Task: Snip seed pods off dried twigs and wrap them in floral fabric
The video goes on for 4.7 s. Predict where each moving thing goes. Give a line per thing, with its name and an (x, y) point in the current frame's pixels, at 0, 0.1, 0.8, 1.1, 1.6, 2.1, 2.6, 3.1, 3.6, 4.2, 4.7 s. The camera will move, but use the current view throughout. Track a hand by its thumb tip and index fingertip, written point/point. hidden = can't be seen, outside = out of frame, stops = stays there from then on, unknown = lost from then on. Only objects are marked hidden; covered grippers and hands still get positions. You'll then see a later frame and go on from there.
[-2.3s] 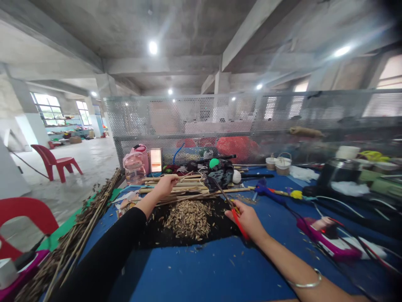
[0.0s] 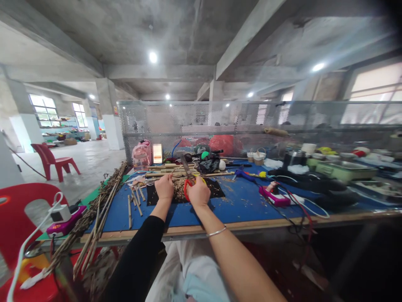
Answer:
red-handled scissors: (189, 175) (188, 177) (186, 184) (188, 184) (190, 183) (196, 183) (197, 180) (190, 188) stops
thin dried twig with seed pods: (176, 177) (175, 177) (174, 174) (160, 177) (183, 179) (183, 181) (186, 180) (186, 185) stops
left hand: (170, 176)/(171, 178) (170, 176)/(172, 178) (172, 173)/(172, 173) (157, 177)/(156, 178) (184, 177)/(184, 185) (181, 177)/(181, 180) (187, 176)/(187, 178) (188, 183)/(188, 181) (193, 188)/(192, 190) stops
right hand: (191, 181)/(194, 181) (187, 182)/(190, 183) (181, 186)/(182, 189) (182, 186)/(183, 190) (184, 184)/(183, 189) (189, 181)/(188, 187) (193, 178)/(195, 182) (186, 192)/(193, 187) (189, 188)/(195, 186) stops

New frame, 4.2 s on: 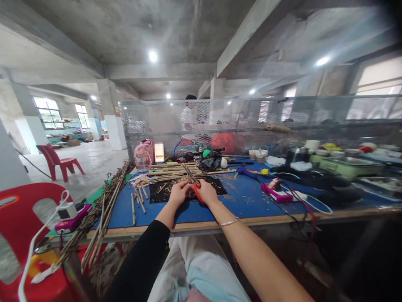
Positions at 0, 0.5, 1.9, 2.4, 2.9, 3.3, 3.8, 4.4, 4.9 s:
left hand: (193, 185)/(194, 184) (192, 186)/(194, 186) (190, 186)/(192, 186) (189, 185)/(192, 184) (189, 185)/(190, 186) (188, 185)/(189, 185) (188, 183)/(191, 185) (188, 183)/(190, 183) (186, 184)/(185, 182)

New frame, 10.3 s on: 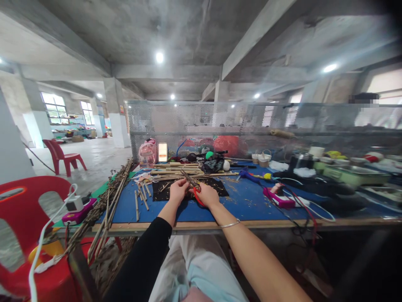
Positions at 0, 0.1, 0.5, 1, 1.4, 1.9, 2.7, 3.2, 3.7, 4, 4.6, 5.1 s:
red-handled scissors: (193, 186) (194, 186) (193, 186) (194, 187) (194, 186) (193, 188) (193, 188) (193, 187) (193, 188) (194, 188) (210, 178) (214, 194)
thin dried twig with seed pods: (189, 183) (189, 183) (189, 184) (189, 184) (189, 184) (189, 185) (189, 185) (189, 184) (189, 185) (189, 185) (189, 183) (202, 203)
left hand: (191, 183)/(188, 180) (190, 183)/(188, 180) (190, 184)/(188, 183) (190, 183)/(188, 182) (191, 183)/(190, 182) (191, 185)/(191, 182) (189, 186)/(192, 183) (188, 185)/(187, 180) (190, 184)/(190, 182) (190, 184)/(190, 183) (191, 186)/(189, 188) (199, 208)/(198, 211)
right hand: (190, 190)/(199, 191) (190, 190)/(199, 190) (190, 191)/(198, 187) (190, 191)/(198, 187) (190, 190)/(198, 186) (190, 190)/(198, 191) (189, 190)/(197, 188) (190, 190)/(199, 191) (189, 192)/(197, 187) (189, 191)/(198, 190) (202, 180)/(207, 186) (217, 207)/(217, 202)

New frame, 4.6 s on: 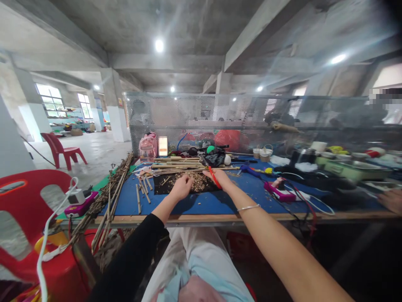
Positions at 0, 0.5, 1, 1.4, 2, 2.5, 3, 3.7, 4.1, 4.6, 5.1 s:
red-handled scissors: (211, 172) (216, 188) (214, 181) (197, 175) (194, 180) stops
thin dried twig with seed pods: (190, 177) (203, 197) (183, 170) (190, 170) (190, 177) stops
left hand: (193, 180)/(190, 182) (200, 201)/(199, 205) (182, 170)/(186, 174) (188, 170)/(190, 169) (191, 174)/(191, 175) (192, 176)/(192, 176) (191, 175)/(191, 174) (192, 176)/(192, 177) (189, 175)/(188, 175) (191, 175)/(191, 175) (192, 175)/(191, 173)
right hand: (203, 174)/(208, 180) (218, 200)/(218, 196) (214, 191)/(214, 187) (194, 175)/(198, 180) (190, 186)/(197, 181) stops

